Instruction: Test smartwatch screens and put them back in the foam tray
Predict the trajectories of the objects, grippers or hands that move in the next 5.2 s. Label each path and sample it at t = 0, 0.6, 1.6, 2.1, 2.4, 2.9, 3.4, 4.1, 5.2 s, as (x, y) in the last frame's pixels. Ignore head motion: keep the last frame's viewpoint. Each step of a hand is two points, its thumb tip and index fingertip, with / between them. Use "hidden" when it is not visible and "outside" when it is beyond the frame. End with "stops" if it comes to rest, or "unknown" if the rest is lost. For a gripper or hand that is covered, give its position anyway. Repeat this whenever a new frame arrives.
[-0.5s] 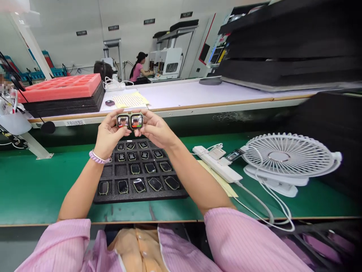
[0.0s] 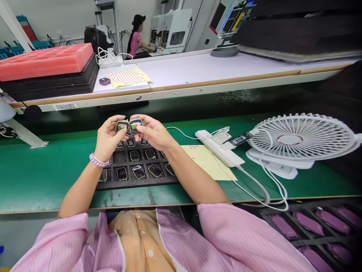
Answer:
green-cased smartwatch: (122, 127) (125, 127) hidden hidden hidden (106, 149) (107, 158) (104, 158) hidden
green-cased smartwatch: (136, 126) (138, 127) hidden hidden hidden (153, 133) (159, 125) (156, 128) hidden
green-cased smartwatch: (135, 155) (135, 155) (135, 155) (135, 155) (135, 155) (135, 155) (135, 155) (137, 156) (114, 114)
green-cased smartwatch: (150, 153) (150, 153) (150, 153) (150, 153) (150, 153) (150, 153) (150, 153) (150, 153) (132, 112)

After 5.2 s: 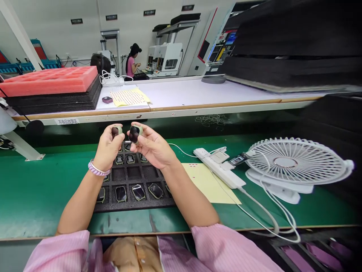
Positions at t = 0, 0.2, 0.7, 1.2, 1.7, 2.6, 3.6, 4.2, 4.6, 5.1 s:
green-cased smartwatch: (117, 133) (117, 137) (118, 138) (117, 138) (117, 139) (116, 138) (117, 138) (123, 137) (125, 138) (126, 139)
green-cased smartwatch: (135, 134) (133, 138) (135, 138) (134, 140) (133, 141) (133, 140) (134, 140) (138, 137) stops
left hand: (126, 135)/(121, 127) (126, 137)/(121, 129) (124, 140)/(121, 126) (125, 140)/(121, 128) (126, 139)/(121, 128) (124, 139)/(120, 126) (128, 140)/(123, 128) (127, 135)/(123, 125) (128, 141)/(125, 130) (129, 142)/(127, 131)
right hand: (137, 138)/(133, 125) (135, 140)/(130, 130) (136, 136)/(130, 129) (135, 138)/(128, 130) (134, 140)/(127, 130) (136, 138)/(129, 130) (136, 139)/(130, 130) (138, 137)/(136, 129) stops

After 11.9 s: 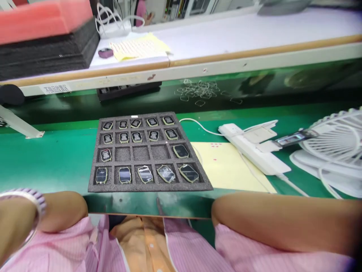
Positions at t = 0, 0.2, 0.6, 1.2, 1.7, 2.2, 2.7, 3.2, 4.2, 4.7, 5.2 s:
green-cased smartwatch: hidden hidden (126, 105) (136, 110) (129, 100) outside outside outside (105, 9) (104, 3) (120, 93)
green-cased smartwatch: hidden hidden (153, 105) (162, 105) (155, 95) hidden hidden outside outside outside (146, 88)

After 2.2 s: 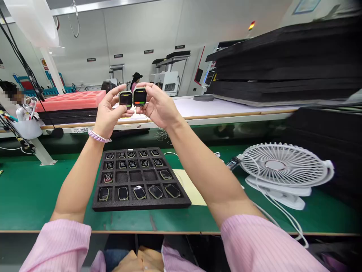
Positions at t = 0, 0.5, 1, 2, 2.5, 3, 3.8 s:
green-cased smartwatch: (126, 99) (123, 96) (122, 100) (122, 107) (122, 107) (125, 133) (129, 140)
green-cased smartwatch: (140, 96) (138, 94) (137, 98) (135, 106) (135, 105) (137, 132) (140, 139)
left hand: (126, 109)/(125, 86) (127, 106)/(123, 82) (128, 109)/(121, 86) (128, 115)/(123, 95) (130, 114)/(122, 95) (132, 139)/(125, 123) (134, 143)/(131, 132)
right hand: (140, 86)/(136, 88) (137, 103)/(134, 84) (136, 108)/(132, 89) (135, 114)/(132, 97) (135, 114)/(132, 98) (137, 141)/(135, 125) (139, 142)/(137, 134)

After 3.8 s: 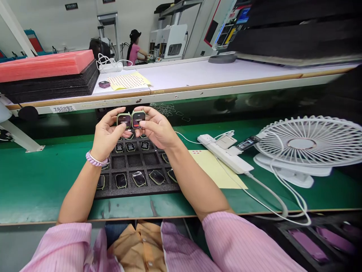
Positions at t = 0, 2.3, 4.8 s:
green-cased smartwatch: (124, 121) (119, 154) (118, 162)
green-cased smartwatch: (139, 119) (142, 148) (136, 160)
green-cased smartwatch: (101, 182) (101, 182) (120, 124)
green-cased smartwatch: (166, 158) hidden (146, 115)
left hand: (130, 125)/(125, 109) (127, 160)/(118, 148) (132, 126)/(126, 116)
right hand: (137, 124)/(134, 111) (140, 157)/(136, 142) (140, 125)/(134, 115)

